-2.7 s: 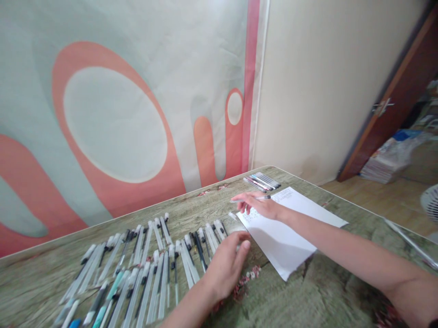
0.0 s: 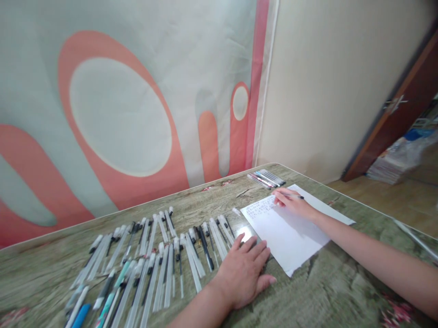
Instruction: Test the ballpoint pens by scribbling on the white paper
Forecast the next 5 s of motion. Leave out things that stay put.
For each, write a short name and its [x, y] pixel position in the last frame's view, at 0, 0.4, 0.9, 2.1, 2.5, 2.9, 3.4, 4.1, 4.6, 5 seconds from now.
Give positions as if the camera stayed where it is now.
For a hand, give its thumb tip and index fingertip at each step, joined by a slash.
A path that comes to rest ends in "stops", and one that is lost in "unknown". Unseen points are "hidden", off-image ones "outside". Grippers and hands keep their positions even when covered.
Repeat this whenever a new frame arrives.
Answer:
clear pen with black end: [290, 196] [247, 208] [244, 208] [247, 216] [248, 216] [248, 217] [250, 218] [252, 218] [253, 218] [258, 234]
left hand: [277, 281]/[274, 251] [254, 249]/[254, 243] [248, 241]/[247, 243] [229, 224]/[229, 222] [230, 226]/[231, 226] [229, 226]/[232, 226] [228, 227]/[232, 224] [225, 225]/[228, 223] [225, 225]/[227, 225] [222, 218]/[225, 220]
right hand: [277, 194]/[273, 197] [237, 211]/[235, 206] [236, 208]/[233, 204] [232, 220]/[230, 213] [233, 222]/[231, 215] [233, 222]/[232, 216] [233, 221]/[232, 217] [235, 222]/[233, 217] [235, 222]/[233, 217] [240, 224]/[229, 217]

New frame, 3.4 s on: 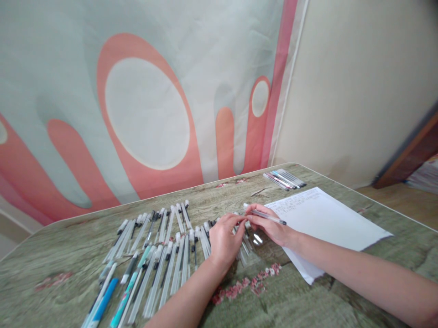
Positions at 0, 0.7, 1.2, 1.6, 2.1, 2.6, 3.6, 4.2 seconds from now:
clear pen with black end: [268, 217] [270, 217] [271, 217] [277, 234] [266, 229] [266, 232] [273, 230] [277, 214]
left hand: [244, 223]/[248, 221] [241, 221]/[244, 220] [241, 221]/[242, 222] [239, 214]/[241, 216] [246, 219]/[248, 220] [246, 220]/[247, 221] [244, 216]/[246, 220] [242, 215]/[244, 219]
right hand: [249, 218]/[248, 214] [251, 219]/[249, 215] [251, 219]/[249, 215] [257, 222]/[246, 214] [252, 223]/[253, 213] [253, 224]/[251, 219] [255, 221]/[249, 210] [256, 216]/[252, 214]

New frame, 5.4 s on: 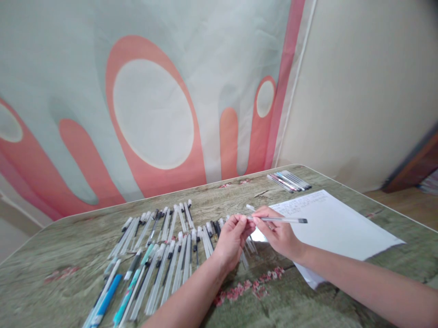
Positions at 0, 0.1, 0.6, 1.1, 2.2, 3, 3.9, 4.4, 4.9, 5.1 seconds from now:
clear pen with black end: [281, 220] [278, 219] [267, 212] [258, 222] [277, 236] [268, 236] [244, 221] [247, 223] [242, 217] [242, 216]
translucent white pen cap: [250, 208] [250, 208] [250, 208] hidden [241, 216] [244, 216] [229, 209] [233, 211] [228, 206] [222, 207]
left hand: [245, 218]/[246, 222] [246, 217]/[246, 222] [237, 213]/[236, 215] [240, 216]/[236, 214] [239, 214]/[242, 211] [250, 219]/[246, 209] [247, 218]/[228, 201] [250, 221]/[232, 204] [239, 212]/[229, 201] [228, 207]/[222, 201]
right hand: [257, 223]/[253, 220] [256, 223]/[252, 221] [257, 209]/[253, 200] [254, 218]/[245, 212] [260, 230]/[248, 223] [256, 229]/[252, 228] [260, 237]/[250, 236] [265, 240]/[256, 241] [258, 231]/[249, 231] [254, 227]/[248, 223]

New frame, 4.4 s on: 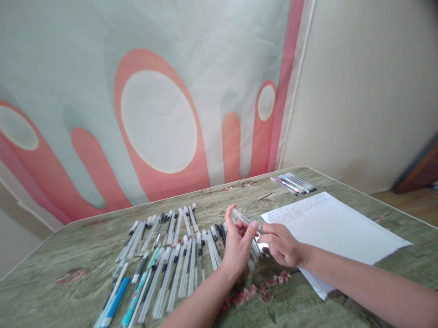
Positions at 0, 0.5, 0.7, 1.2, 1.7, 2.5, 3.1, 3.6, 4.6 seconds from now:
clear pen with black end: [252, 226] [246, 221] [245, 220] [265, 187] [279, 187] stops
translucent white pen cap: [237, 214] [232, 210] [226, 210] [252, 183] [269, 181] stops
left hand: [254, 224]/[236, 207] [243, 215]/[233, 204] [233, 210]/[226, 205] [244, 224]/[236, 207] [248, 232]/[249, 219] [247, 234]/[250, 221] [239, 231]/[243, 216] [237, 230]/[241, 215] [243, 230]/[245, 218]
right hand: [269, 244]/[260, 245] [262, 235]/[253, 234] [258, 230]/[252, 226] [280, 193]/[279, 194] [288, 194]/[289, 191] [291, 193]/[294, 194] [284, 188]/[284, 188] [253, 232]/[256, 228] [257, 236]/[259, 235]

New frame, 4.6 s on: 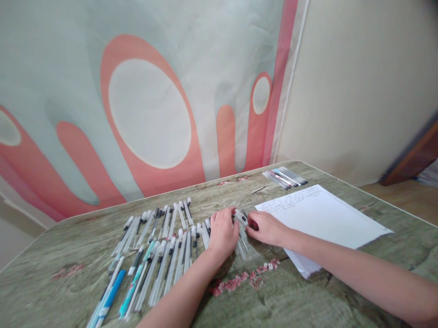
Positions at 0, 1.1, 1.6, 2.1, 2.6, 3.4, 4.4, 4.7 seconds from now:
frosted pen barrel: [243, 225] [250, 226] [250, 226] [250, 226] [250, 226] [237, 208] [216, 207] [221, 208]
left hand: [236, 223]/[238, 211] [241, 214]/[241, 207] [224, 210]/[222, 203] [230, 218]/[232, 210] [230, 217]/[231, 208] [233, 211]/[233, 205] [212, 205]/[212, 205] [219, 205]/[220, 208]
right hand: [249, 228]/[251, 227] [210, 290]/[201, 288] [257, 214]/[256, 207] [260, 217]/[257, 209] [257, 214]/[253, 211] [245, 220]/[249, 222] [249, 219]/[242, 219] [251, 219]/[248, 222]

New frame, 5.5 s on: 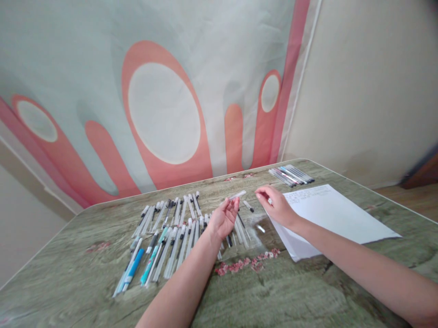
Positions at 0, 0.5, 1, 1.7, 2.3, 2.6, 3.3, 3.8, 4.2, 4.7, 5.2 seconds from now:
black pen tip with white cap: [248, 207] [248, 207] [262, 205] stops
right hand: [259, 197]/[255, 195] [251, 212]/[250, 212] [254, 204]/[253, 203] [256, 204]/[253, 200] [258, 202]/[253, 197] [257, 205]/[254, 200] [256, 204]/[254, 201] [256, 205]/[252, 200] stops

